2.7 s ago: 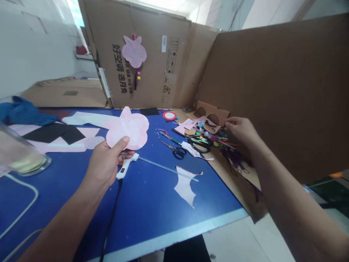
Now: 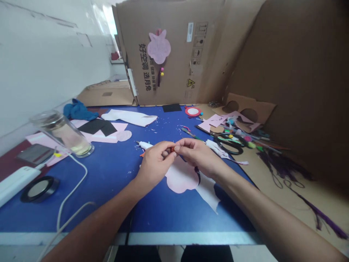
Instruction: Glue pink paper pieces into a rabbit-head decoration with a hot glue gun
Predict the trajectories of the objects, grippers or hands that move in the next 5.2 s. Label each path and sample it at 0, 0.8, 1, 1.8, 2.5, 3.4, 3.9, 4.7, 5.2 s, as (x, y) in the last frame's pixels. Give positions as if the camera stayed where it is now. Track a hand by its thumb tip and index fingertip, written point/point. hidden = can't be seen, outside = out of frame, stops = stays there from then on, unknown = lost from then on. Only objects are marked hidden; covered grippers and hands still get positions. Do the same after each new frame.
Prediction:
small orange bead: hidden (165, 157) (164, 159) (157, 153) (159, 154) (160, 155) (160, 153) (167, 152) (172, 152)
left hand: (176, 153)/(178, 148) (172, 151)/(173, 149) (172, 151)/(172, 150) (166, 144)/(163, 144) (169, 146)/(164, 145) (169, 148)/(166, 147) (167, 146)/(167, 144) (168, 142)/(174, 139) (174, 149)/(175, 150)
right hand: (172, 146)/(176, 151) (175, 144)/(172, 142) (174, 146)/(170, 144) (174, 150)/(170, 144) (169, 154)/(168, 144) (171, 149)/(169, 146) (174, 147)/(174, 150) (175, 152)/(171, 156) (178, 150)/(176, 154)

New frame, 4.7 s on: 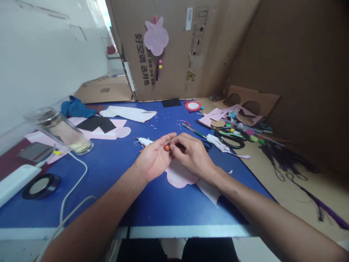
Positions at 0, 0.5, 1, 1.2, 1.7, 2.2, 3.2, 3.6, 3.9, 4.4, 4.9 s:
small orange bead: (167, 148) (172, 147) hidden hidden hidden (168, 144) (172, 143) stops
left hand: (167, 138)/(174, 134) (173, 144)/(175, 145) (169, 147)/(170, 143) (172, 147)/(174, 145) (171, 146)/(170, 149) (169, 142)/(171, 139) (173, 141)/(175, 143) stops
right hand: (174, 147)/(170, 151) (178, 145)/(176, 149) (177, 145)/(175, 149) (178, 147)/(176, 150) (175, 147)/(170, 146) (178, 143)/(176, 146) stops

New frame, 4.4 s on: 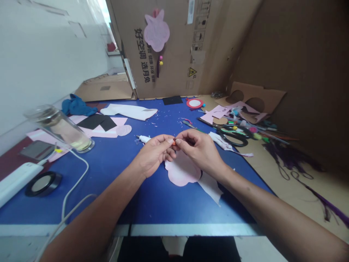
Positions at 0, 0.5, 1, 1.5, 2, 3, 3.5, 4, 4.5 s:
left hand: (176, 139)/(175, 142) (175, 140)/(174, 141) (176, 140)/(172, 139) (175, 140)/(170, 141) (177, 140)/(172, 143) (167, 137)/(166, 139) (173, 134)/(169, 134) (172, 153)/(170, 151) (171, 157)/(172, 160)
right hand: (178, 140)/(176, 144) (176, 140)/(175, 144) (175, 142)/(174, 144) (173, 144)/(173, 144) (174, 145)/(174, 144) (175, 143)/(176, 147) (178, 140)/(178, 145) (189, 134)/(190, 139) (188, 136)/(189, 140)

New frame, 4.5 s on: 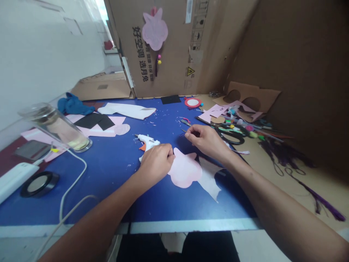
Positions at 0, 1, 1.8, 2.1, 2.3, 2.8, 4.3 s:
pink paper rabbit-head cutout: (184, 170) (168, 133) (168, 130) (166, 131) (162, 130) (155, 128) (155, 129)
dark purple tassel with cord loop: hidden (204, 141) (192, 145) (191, 146) (190, 146) hidden hidden
left hand: (170, 155)/(170, 159) (157, 131)/(152, 130) (173, 137)/(175, 135) (174, 140)/(177, 139) (170, 138)/(173, 137) (160, 132)/(168, 133) (162, 132)/(169, 134)
right hand: (187, 135)/(188, 139) (189, 126)/(193, 128) (179, 133)/(182, 136) (177, 134)/(180, 138) (178, 132)/(180, 136) (177, 135)/(179, 140) (179, 135)/(179, 139)

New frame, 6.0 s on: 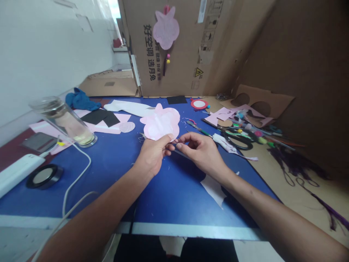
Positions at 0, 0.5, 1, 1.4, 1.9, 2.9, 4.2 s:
small orange bead: hidden (176, 144) (185, 152) (188, 150) hidden hidden hidden
left hand: (174, 136)/(173, 135) (172, 135)/(171, 136) (173, 136)/(172, 137) (172, 131)/(174, 134) (168, 129)/(172, 133) (169, 126)/(175, 134) (178, 136)/(175, 133)

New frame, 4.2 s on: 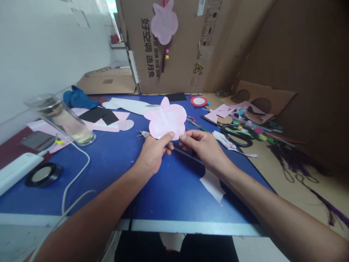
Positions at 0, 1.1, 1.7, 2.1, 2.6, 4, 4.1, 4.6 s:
pink paper rabbit-head cutout: (167, 122) (165, 123) (164, 122) (166, 122) (164, 121) (175, 121) (175, 120) (181, 118)
dark purple tassel with cord loop: (194, 153) hidden hidden hidden (190, 154) (178, 158) stops
left hand: (177, 133)/(174, 130) (178, 138)/(175, 137) (178, 137)/(174, 136) (179, 137)/(177, 137) (177, 136)/(174, 137) (177, 139)/(175, 144) (178, 140)/(175, 144) (182, 143)/(181, 138)

